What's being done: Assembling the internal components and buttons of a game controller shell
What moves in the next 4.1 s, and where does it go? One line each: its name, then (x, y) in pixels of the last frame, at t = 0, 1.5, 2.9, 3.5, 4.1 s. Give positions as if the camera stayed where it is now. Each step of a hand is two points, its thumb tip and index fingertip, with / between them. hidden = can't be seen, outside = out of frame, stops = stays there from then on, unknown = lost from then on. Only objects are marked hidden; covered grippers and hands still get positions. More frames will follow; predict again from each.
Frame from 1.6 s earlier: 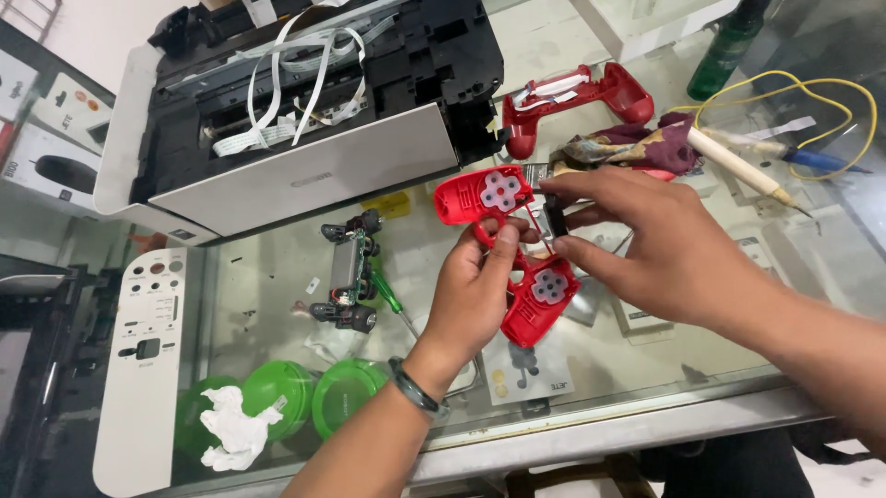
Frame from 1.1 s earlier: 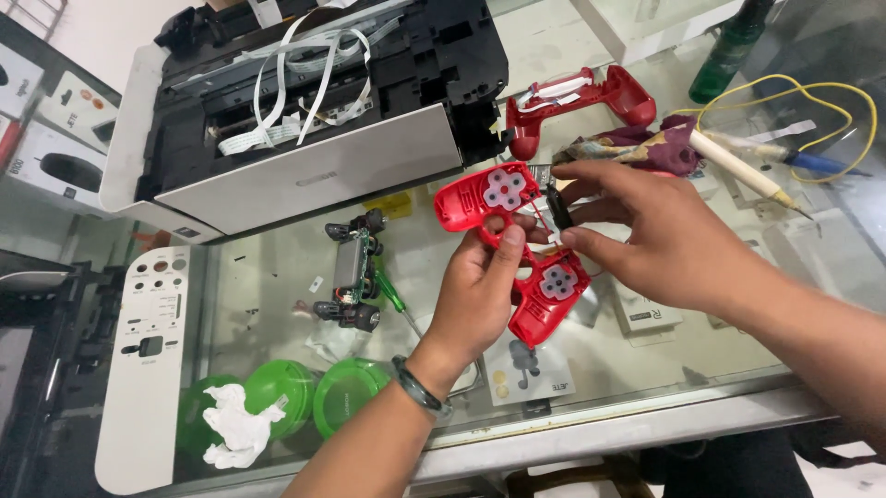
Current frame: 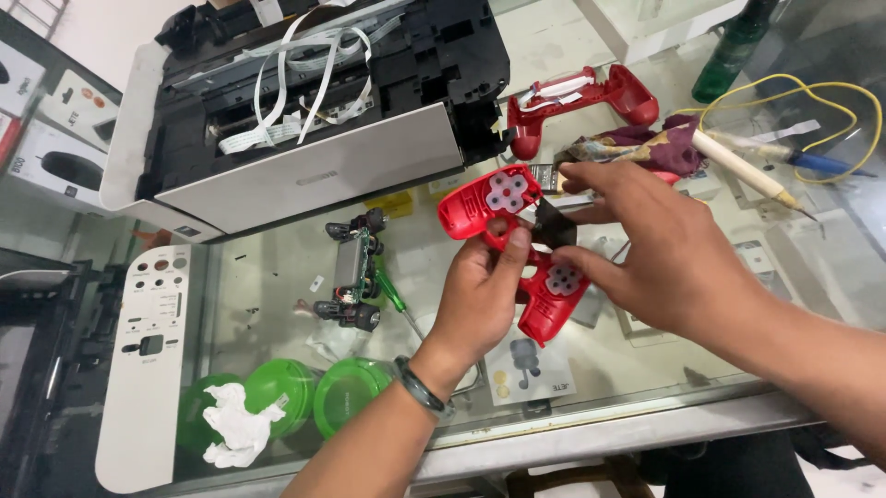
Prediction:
left hand: (520, 232)/(534, 241) (544, 250)/(537, 238) stops
right hand: (561, 256)/(567, 172) (570, 240)/(545, 201) (581, 234)/(560, 191) stops

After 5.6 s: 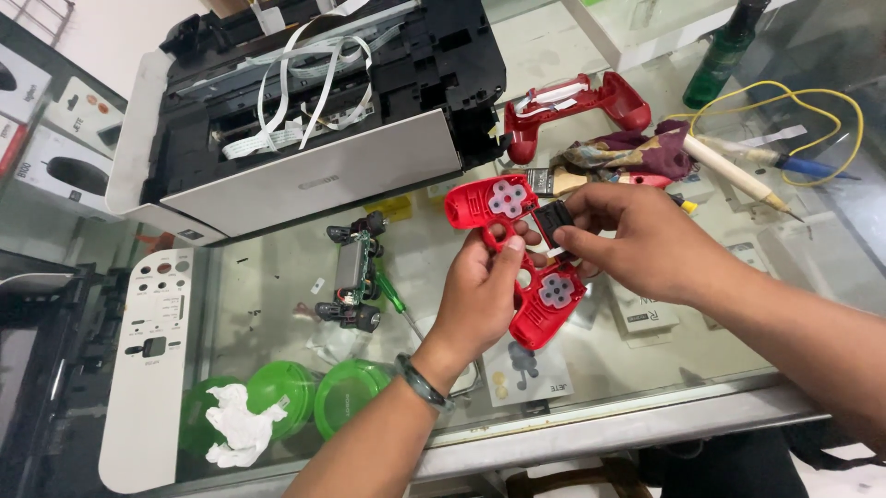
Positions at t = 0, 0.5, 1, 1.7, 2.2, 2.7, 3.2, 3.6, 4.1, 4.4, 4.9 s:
red controller front shell: (516, 256) (516, 253) (514, 256) (512, 253) (515, 251) (515, 251) (517, 251) (540, 268) (548, 286) (518, 304) (517, 295)
black controller touchpad: (552, 223) (550, 220) (543, 221) (542, 220) (544, 219) (545, 220) (545, 216) (547, 222) (546, 242) (512, 263) (499, 254)
left hand: (516, 240)/(524, 228) (516, 239)/(526, 227) (518, 240)/(521, 228) (521, 238)/(524, 231) (521, 236)/(525, 227) (523, 236)/(526, 227) (506, 228)/(489, 214) (472, 245)/(474, 233) (484, 235)/(483, 216) (496, 271)/(515, 241) (487, 268)/(509, 238)
right hand: (564, 237)/(556, 230) (563, 231)/(556, 220) (559, 233)/(552, 223) (550, 229)/(544, 210) (552, 230)/(551, 210) (551, 227)/(551, 209) (556, 226)/(546, 211) (563, 228)/(549, 212) (563, 208)/(554, 202) (564, 280)/(582, 276) (573, 256)/(568, 248)

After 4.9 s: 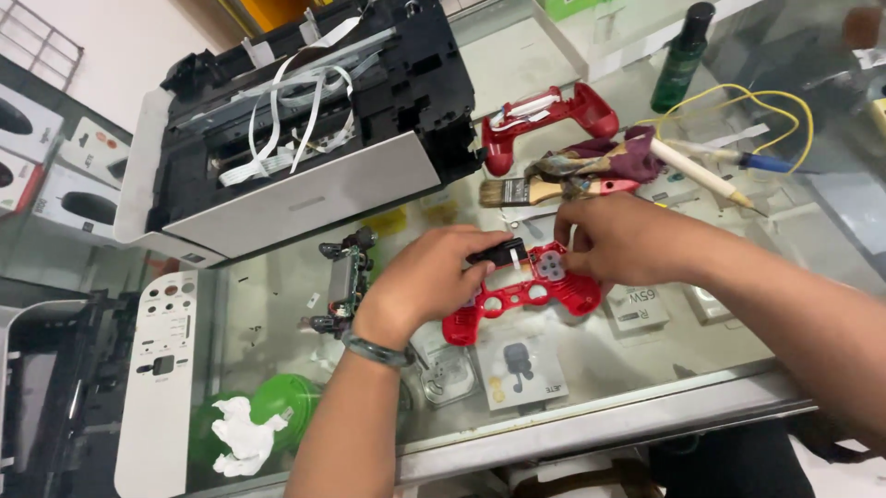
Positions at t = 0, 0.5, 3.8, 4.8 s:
red controller front shell: (515, 292) (525, 269) (519, 283) (518, 275)
black controller touchpad: (498, 253) (503, 230) (511, 239) (496, 228)
left hand: (487, 265)/(508, 238) (502, 247)/(525, 219) (514, 253)/(500, 250) (491, 237)/(508, 234)
right hand: (569, 257)/(564, 250) (577, 227)/(557, 222) (543, 223)/(522, 217) (555, 219)/(533, 214)

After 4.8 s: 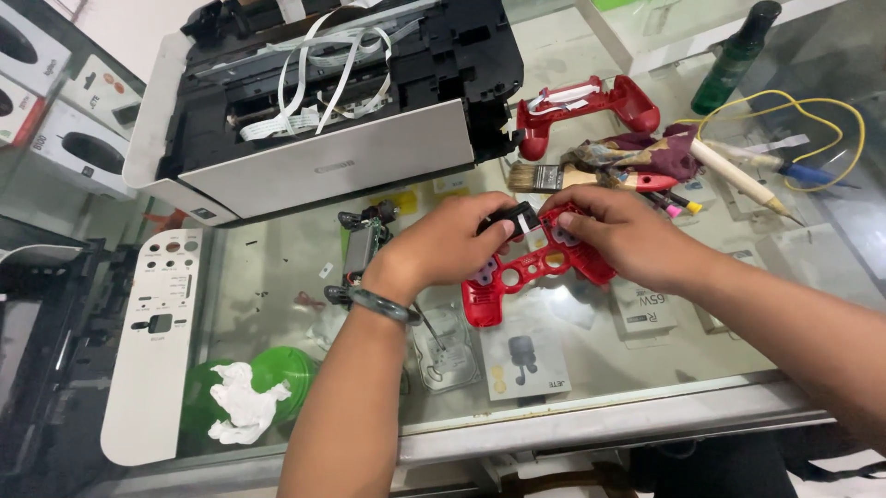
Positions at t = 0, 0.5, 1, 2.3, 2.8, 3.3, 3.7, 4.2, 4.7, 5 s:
red controller front shell: (532, 266) (531, 260) (533, 251) (535, 259) (534, 258) (555, 213) (560, 208) (552, 217) stops
black controller touchpad: (511, 217) (509, 218) (519, 210) (518, 216) (515, 214) (547, 162) (554, 153) (545, 166) stops
left hand: (506, 225)/(522, 223) (509, 222)/(528, 207) (491, 219)/(509, 210) (497, 242)/(499, 226) (497, 237)/(498, 226) (476, 163)/(513, 166) (510, 198)/(525, 176) (513, 196)/(523, 189) stops
right hand: (571, 209)/(548, 204) (570, 211)/(547, 206) (577, 203)/(554, 198) (576, 210)/(551, 203) (575, 202)/(554, 200) (605, 159)/(584, 166) (616, 169)/(594, 156) (604, 184)/(582, 161) (601, 184)/(581, 163) (595, 178)/(580, 161)

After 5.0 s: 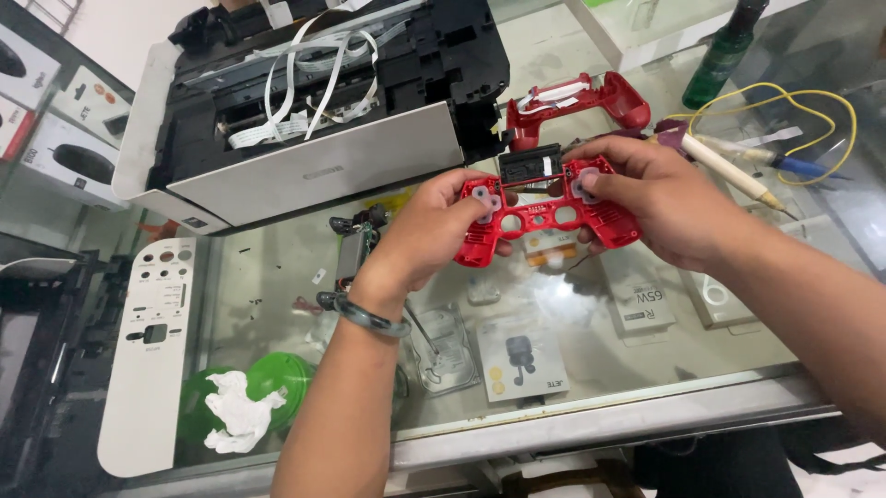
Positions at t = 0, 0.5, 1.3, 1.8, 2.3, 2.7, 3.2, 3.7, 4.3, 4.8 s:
red controller front shell: (539, 216) (532, 221) (545, 172) (514, 198) (507, 208) (504, 207) (519, 216) (521, 217) (519, 219) (512, 219)
black controller touchpad: (530, 165) (527, 176) (564, 125) (551, 155) (573, 203) (575, 201) (550, 212) (553, 215) (557, 221) (550, 222)
left hand: (494, 200)/(509, 185) (498, 193)/(501, 196) (475, 151)/(474, 135) (492, 164)/(494, 175) (503, 171)/(509, 177) (496, 167)/(506, 169) (512, 178)/(519, 164) (515, 182)/(521, 160) (514, 187)/(521, 160) (506, 184)/(515, 162)
right hand: (582, 178)/(566, 161) (576, 191)/(557, 176) (609, 143)/(591, 149) (574, 193)/(576, 199) (589, 186)/(564, 234) (584, 181)/(568, 204) (567, 202)/(569, 214) (572, 216)/(563, 214) (575, 222)/(547, 202) (570, 234)/(539, 203)

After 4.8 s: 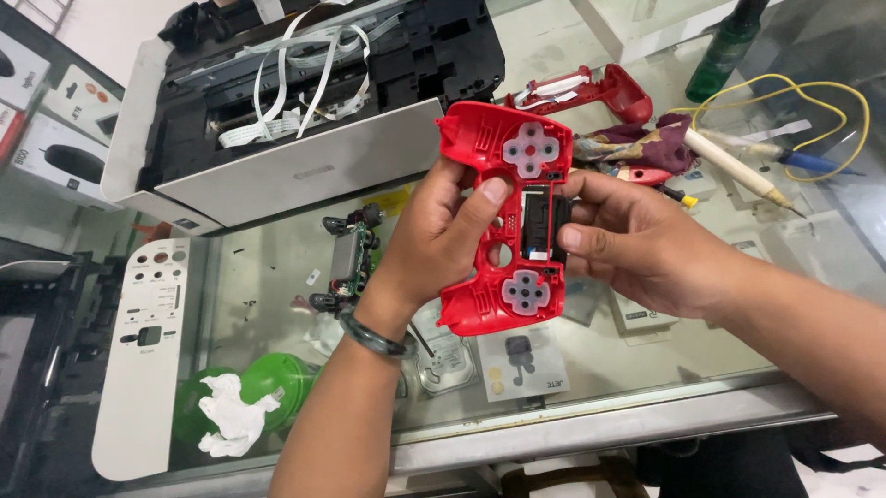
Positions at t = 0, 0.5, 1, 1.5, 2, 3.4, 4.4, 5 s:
red controller front shell: (504, 221) (499, 218) (510, 215) (506, 215) (506, 214) (501, 210) (503, 221) (474, 187)
black controller touchpad: (544, 224) (542, 217) (544, 208) (539, 202) (537, 199) (573, 191) hidden hidden
left hand: (497, 185)/(507, 162) (496, 184)/(505, 161) (506, 181)/(508, 157) (518, 197)/(508, 195) (517, 198)/(518, 186) (504, 188)/(510, 182) (500, 248)/(509, 186) (464, 214)/(470, 167)
right hand: (564, 237)/(534, 203) (565, 223)/(559, 205) (559, 212)/(562, 201) (560, 221)/(555, 193) (556, 207)/(552, 188) (590, 186)/(582, 171) (558, 195)/(541, 194) (572, 191)/(552, 191)

